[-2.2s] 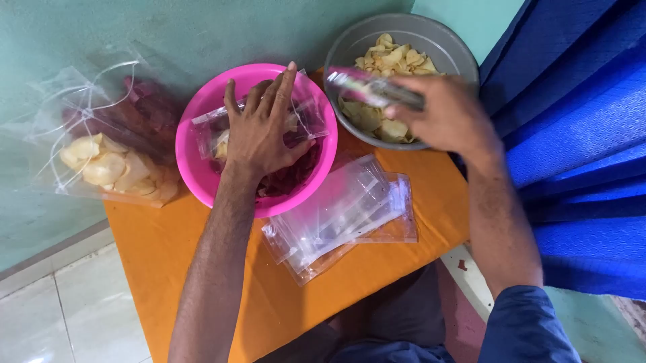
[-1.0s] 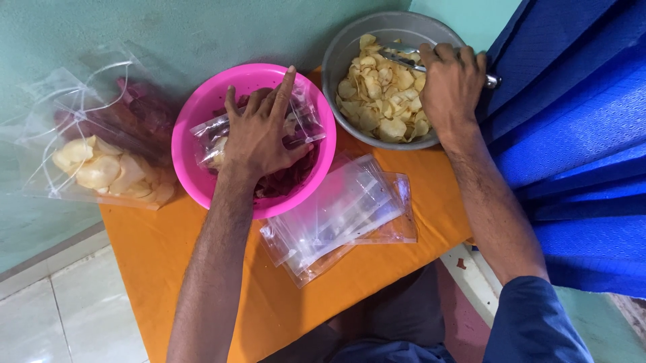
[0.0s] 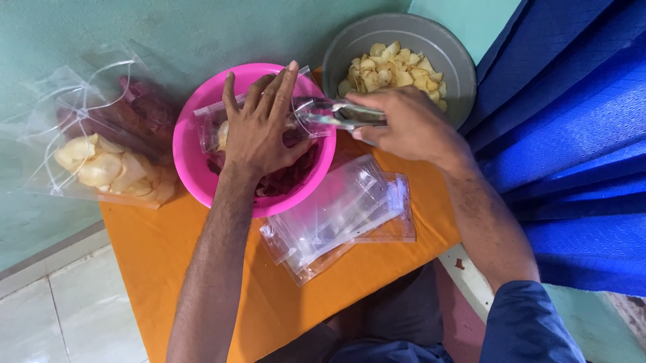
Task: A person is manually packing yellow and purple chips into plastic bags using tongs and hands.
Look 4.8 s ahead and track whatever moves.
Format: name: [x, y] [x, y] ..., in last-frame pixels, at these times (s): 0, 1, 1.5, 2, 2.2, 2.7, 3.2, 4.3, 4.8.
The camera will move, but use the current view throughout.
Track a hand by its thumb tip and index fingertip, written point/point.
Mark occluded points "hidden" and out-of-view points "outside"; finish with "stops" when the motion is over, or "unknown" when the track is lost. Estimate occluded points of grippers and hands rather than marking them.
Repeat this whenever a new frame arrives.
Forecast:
metal tongs: [357, 114] [415, 98] stops
clear plastic bag with a few yellow chips: [260, 121] [161, 141] [111, 258] [114, 246] [138, 247] [146, 254] [138, 239] [143, 236] [144, 240]
left hand: [318, 139]/[290, 68] [124, 129]/[70, 46] [36, 309]/[55, 205] [180, 267]/[154, 239] [191, 261]/[160, 230] [194, 267]/[158, 239] [205, 253]/[181, 232] [198, 254]/[175, 228] [202, 259]/[175, 231]
right hand: [359, 139]/[349, 100] [356, 116]/[368, 77] [200, 317]/[192, 268] [176, 268]/[172, 239] [198, 245]/[190, 229] [206, 237]/[205, 245] [207, 234]/[210, 233] [220, 228]/[204, 226] [213, 227]/[200, 226]

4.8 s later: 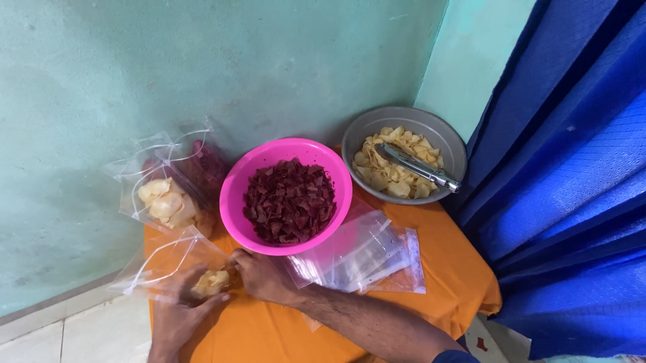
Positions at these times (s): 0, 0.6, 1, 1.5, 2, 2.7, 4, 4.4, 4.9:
clear plastic bag with a few yellow chips: [182, 272] [180, 272] [180, 271] [179, 272] [179, 269] [179, 279] [189, 265] [194, 250] [188, 258]
left hand: [227, 297]/[208, 268] [227, 294]/[211, 268] [225, 295]/[211, 267] [226, 294]/[214, 268] [220, 293]/[207, 267] [223, 296]/[214, 270] [227, 290]/[212, 279] [221, 264]/[188, 233] [206, 273]/[184, 266]
right hand: [240, 268]/[230, 265] [240, 266]/[231, 264] [243, 265]/[235, 264] [243, 268]/[234, 264] [235, 268]/[231, 263] [235, 268]/[236, 271] [228, 282]/[221, 256] [228, 288]/[226, 247] [219, 302]/[212, 259]

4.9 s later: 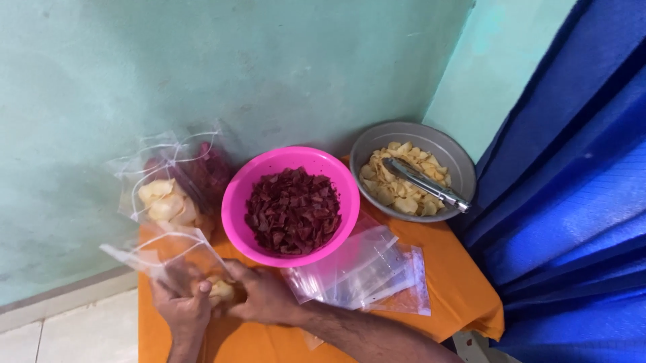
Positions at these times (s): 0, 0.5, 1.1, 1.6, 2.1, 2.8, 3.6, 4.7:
clear plastic bag with a few yellow chips: [185, 264] [189, 233] [207, 225] [209, 228] [210, 222] [280, 260] [285, 267] [280, 264]
left hand: [203, 281]/[179, 272] [222, 292]/[215, 258] [175, 285]/[188, 261] [196, 279]/[197, 258] [186, 271]/[183, 245] [222, 280]/[250, 276] [223, 278]/[250, 270] [221, 278]/[257, 265]
right hand: [216, 314]/[210, 267] [219, 283]/[219, 247] [212, 304]/[215, 283] [214, 305]/[226, 301] outside/[242, 361] [407, 282]/[397, 268] [390, 301]/[374, 309] [384, 280]/[377, 280]

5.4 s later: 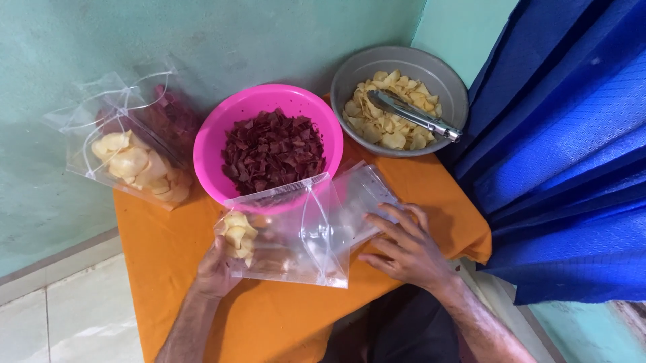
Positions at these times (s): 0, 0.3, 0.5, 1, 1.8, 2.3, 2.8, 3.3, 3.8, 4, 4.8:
metal tongs: [414, 115] [414, 115] [414, 115] [410, 109] [411, 78] [386, 81] [343, 104] [383, 58] [430, 88] [433, 90] [429, 88]
clear plastic bag with a few yellow chips: [287, 234] [267, 221] [239, 189] [227, 120] [247, 113] [250, 111] [275, 117] [223, 92] [230, 91] [234, 91] [242, 92]
left hand: [214, 235]/[243, 225] [206, 242]/[235, 228] [203, 242]/[208, 208] [175, 151]/[173, 145] [214, 131]/[205, 128] [220, 130]/[208, 123] [231, 119]/[229, 114] [172, 115]/[182, 109] [173, 117]/[184, 119] [177, 117]/[188, 116] [186, 114]/[197, 115]
right hand: [357, 254]/[372, 244] [336, 258]/[336, 227] [336, 261]/[332, 225] [382, 121]/[403, 106] [395, 93]/[387, 81] [384, 95]/[384, 78] [348, 129]/[338, 112] [377, 74]/[374, 54] [411, 101]/[411, 83] [415, 102]/[412, 90] [411, 99]/[414, 88]

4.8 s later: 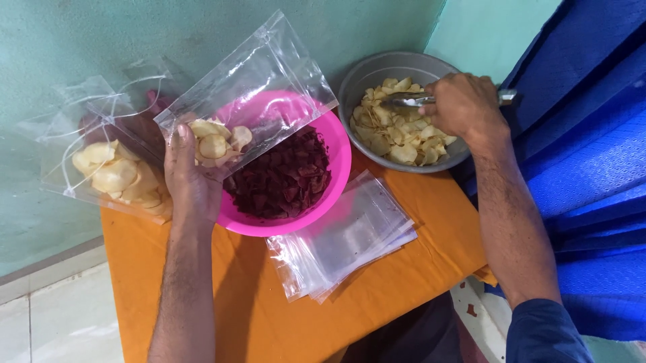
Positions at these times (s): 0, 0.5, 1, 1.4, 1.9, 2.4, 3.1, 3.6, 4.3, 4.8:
metal tongs: [447, 100] [436, 105] [389, 103] [356, 125] [439, 100] [437, 96] [376, 114] [433, 97] [410, 102] [373, 124]
clear plastic bag with a few yellow chips: [245, 101] [248, 114] [258, 121] [271, 128] [237, 99] [238, 102] [268, 120] [233, 92] [255, 117] [280, 127]
left hand: [181, 125]/[195, 125] [190, 122]/[198, 125] [200, 126]/[207, 122] [216, 127]/[222, 122] [173, 124]/[191, 126] [174, 124]/[191, 127] [208, 126]/[219, 130] [165, 122]/[201, 126] [192, 126]/[205, 126] [217, 130]/[228, 127]
right hand: [428, 111]/[431, 100] [414, 109]/[418, 103] [390, 113]/[382, 98] [358, 144]/[352, 127] [417, 106]/[423, 96] [418, 102]/[420, 91] [373, 128]/[365, 107] [415, 105]/[422, 79] [408, 109]/[403, 98] [373, 139]/[364, 123]

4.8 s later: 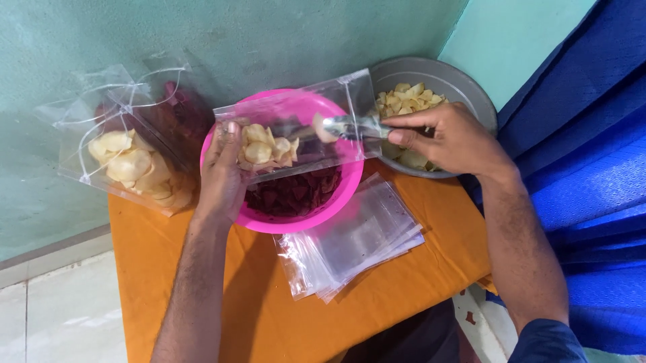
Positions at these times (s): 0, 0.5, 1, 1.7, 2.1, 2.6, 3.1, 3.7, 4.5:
metal tongs: [392, 127] [437, 97] [455, 125] [410, 118] [399, 122] [453, 124] [457, 112] [433, 99] [439, 109]
clear plastic bag with a few yellow chips: [297, 125] [254, 91] [256, 90] [284, 115] [293, 124] [256, 92] [271, 100] [269, 106] [275, 107]
left hand: [236, 124]/[245, 122] [181, 118]/[213, 118] [182, 114]/[206, 117] [220, 118]/[237, 118] [224, 117]/[241, 118] [176, 113]/[217, 116] [193, 117]/[226, 114] [201, 120]/[206, 108] [197, 116]/[220, 111]
right hand: [391, 141]/[382, 125] [427, 113]/[435, 85] [432, 126]/[437, 115] [407, 134]/[404, 116] [401, 142]/[394, 117] [430, 137]/[433, 118] [440, 123]/[437, 102] [426, 106]/[427, 89] [427, 128]/[432, 108]

